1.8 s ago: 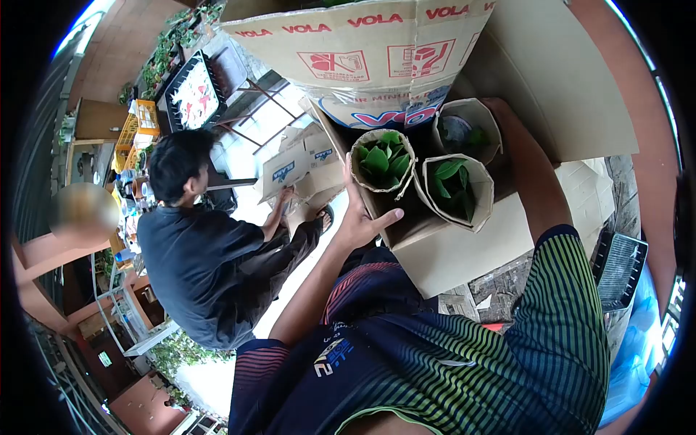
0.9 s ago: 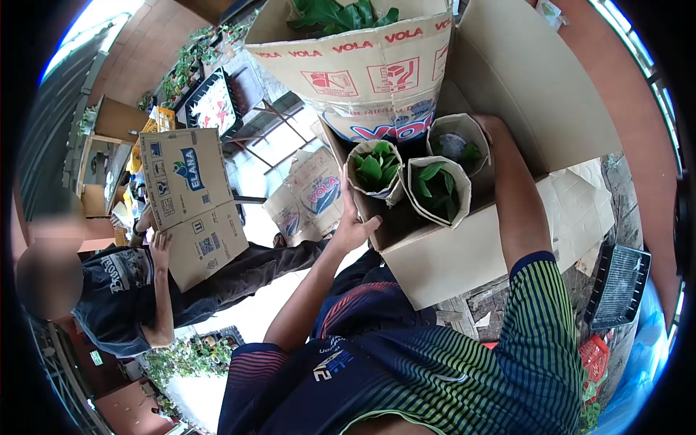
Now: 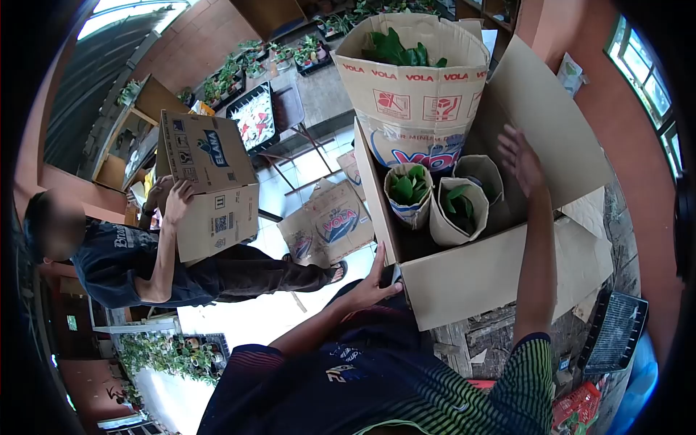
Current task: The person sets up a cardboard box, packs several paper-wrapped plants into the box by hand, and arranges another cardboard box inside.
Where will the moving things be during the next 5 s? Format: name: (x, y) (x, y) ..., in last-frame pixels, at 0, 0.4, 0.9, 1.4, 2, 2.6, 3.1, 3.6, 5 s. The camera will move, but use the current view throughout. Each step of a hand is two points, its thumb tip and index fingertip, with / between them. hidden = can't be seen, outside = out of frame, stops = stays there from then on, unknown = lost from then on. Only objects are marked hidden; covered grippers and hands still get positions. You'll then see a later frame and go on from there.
black plastic bundle: hidden hidden hidden hidden (526, 372) (526, 372) (526, 372) (539, 363) (404, 237)
large plain cardboard box: (478, 201) (479, 201) (478, 204) (476, 204) (449, 211) stops
left hand: (401, 285)/(381, 244) (383, 227)/(373, 210) (373, 201)/(389, 198) (376, 204)/(397, 204) (381, 275)/(375, 251) (315, 345)/(317, 341) (348, 324)/(351, 318) (314, 331)/(312, 327) (339, 246)/(345, 247)
right hand: (513, 135)/(506, 141) (508, 134)/(498, 129) (490, 141)/(471, 151) (485, 143)/(470, 157) (514, 306)/(506, 298) (407, 389)/(419, 383) (517, 374)/(511, 379) (530, 359)/(532, 376) (406, 247)/(406, 228)

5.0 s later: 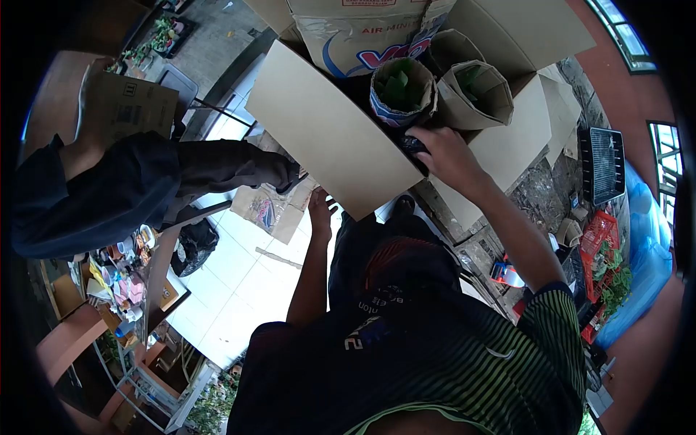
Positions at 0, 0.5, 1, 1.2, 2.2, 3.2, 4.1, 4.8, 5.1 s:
large plain cardboard box: (419, 103) (419, 103) (419, 103) (419, 103) (419, 103) (419, 103) (457, 84) (476, 94) (477, 92)
left hand: (325, 190)/(329, 187) (335, 207)/(333, 209) (330, 205)/(327, 205) (340, 198)/(336, 194) (605, 369)/(583, 341) (530, 212)/(496, 242) (431, 165)/(381, 150) (428, 180)/(381, 159) (419, 194)/(378, 174)
right hand: (422, 153)/(412, 132) (429, 154)/(421, 149) (461, 213)/(464, 210) (436, 244)/(438, 246) (456, 243)/(460, 246) (502, 197)/(494, 198) (499, 176)/(501, 155) (508, 174)/(513, 164) (504, 178)/(511, 165)

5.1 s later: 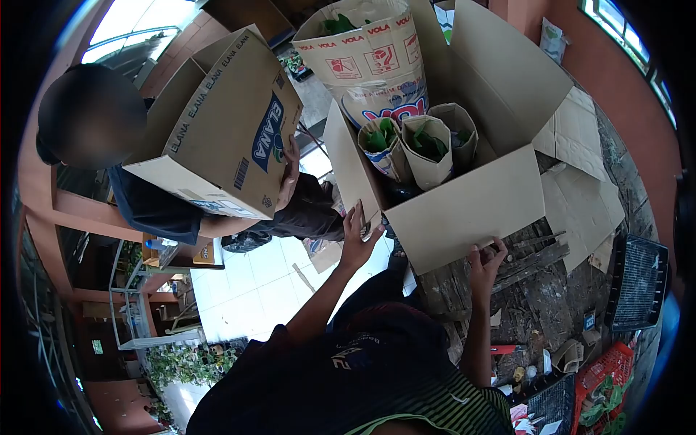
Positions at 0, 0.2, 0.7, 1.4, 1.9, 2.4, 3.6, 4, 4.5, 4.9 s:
leafy plant in plain cardboard sleeve: (427, 150) (427, 150) (427, 150) (427, 150) (427, 150) (427, 150) (427, 150) (425, 149) (425, 127) (429, 115)
short potted plant in cardboard sleeve: (455, 130) (455, 130) (455, 130) (455, 130) (455, 130) (455, 130) (455, 130) (451, 126) (466, 110) (490, 86)
black plastic bundle: (400, 191) (400, 191) (400, 191) hidden hidden (401, 181) (492, 296) stops
left hand: (383, 230)/(358, 202) (365, 266)/(349, 248) (356, 283)/(355, 278) (314, 337)/(314, 337) (322, 329)/(324, 326) (321, 336)/(322, 336) (399, 160)/(403, 129) (401, 149)/(407, 136) (396, 125)/(398, 110) (399, 115)/(399, 101)
right hand: (477, 247)/(493, 239) (480, 252)/(492, 247) (434, 293)/(440, 290) (400, 253)/(404, 252) (410, 185)/(415, 180) (400, 193)/(400, 177) (519, 272)/(521, 268) (473, 150)/(474, 128) (476, 119)/(484, 105) (502, 94)/(517, 82)

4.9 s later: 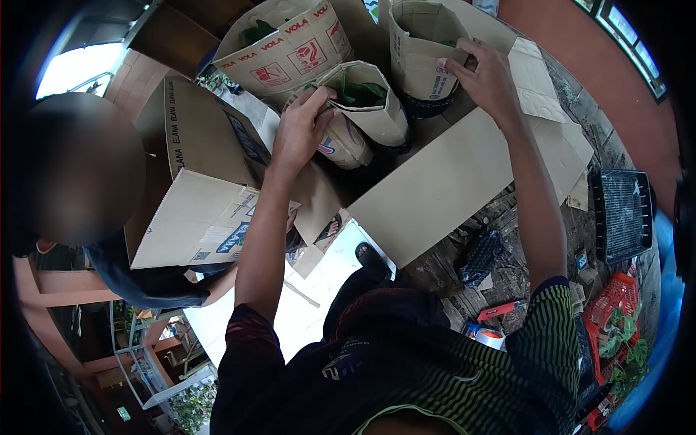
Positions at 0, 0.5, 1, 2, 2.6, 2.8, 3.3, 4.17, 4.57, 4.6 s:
small plant in blue-printed cardboard sleeve: (339, 139) (344, 155) (322, 147) (335, 149) (324, 152) stops
leafy plant in plain cardboard sleeve: (368, 103) (377, 137) (375, 130) (382, 119) stops
short potted plant in cardboard sleeve: (426, 57) (406, 87) (391, 87) stops
large plain cardboard box: (402, 141) (402, 141) (402, 141) (402, 141) (402, 141) (392, 143) (390, 135) (382, 143) stops
left hand: (336, 111)/(332, 97) (348, 143)/(350, 133) (404, 171)/(369, 139) (346, 162)/(313, 129) (354, 202)/(336, 177) (366, 232)/(335, 216) (349, 208)/(316, 192) (362, 217)/(313, 197) (356, 225)/(310, 199) (356, 226)/(309, 200)
right hand: (440, 62)/(454, 47) (416, 95)/(421, 80) (406, 115)/(408, 106) (379, 140)/(390, 97) (391, 161)/(411, 114) (397, 165)/(414, 128) (401, 162)/(410, 139) stops

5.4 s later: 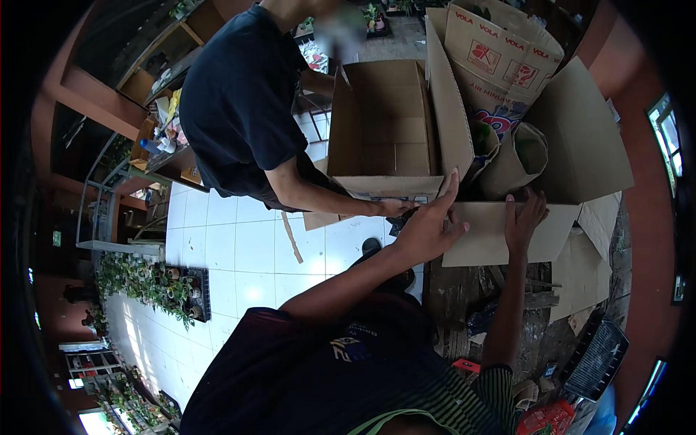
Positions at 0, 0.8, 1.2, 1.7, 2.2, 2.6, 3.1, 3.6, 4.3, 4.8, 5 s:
left hand: (464, 228)/(451, 170) (463, 226)/(462, 173) (442, 181)/(460, 173) (457, 226)/(457, 173) (454, 247)/(449, 186) (452, 243)/(450, 184) (450, 243)/(450, 186) (452, 242)/(449, 188) (442, 234)/(450, 187) (313, 269)/(315, 261) (276, 265)/(274, 262)

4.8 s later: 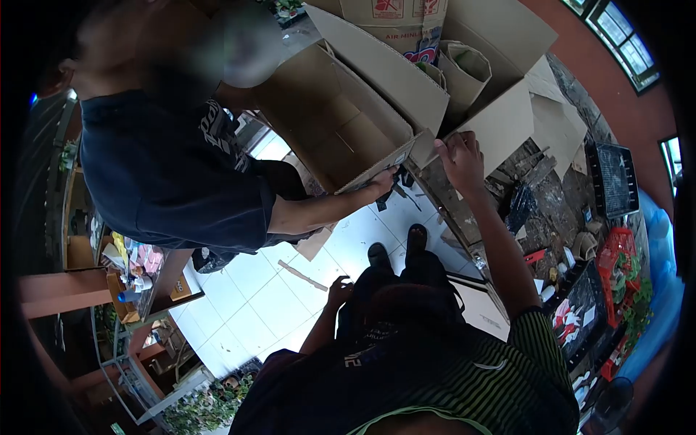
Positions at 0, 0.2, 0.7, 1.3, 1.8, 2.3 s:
left hand: (352, 286)/(347, 280) (316, 309)/(312, 308) (355, 284)/(353, 277) (321, 286)/(320, 283) (353, 290)/(351, 283) (337, 275)/(335, 271)
right hand: (436, 145)/(451, 148) (437, 146)/(453, 154) (440, 145)/(454, 150) (428, 284)/(437, 278) (445, 292)/(450, 294) (442, 290)/(445, 291)

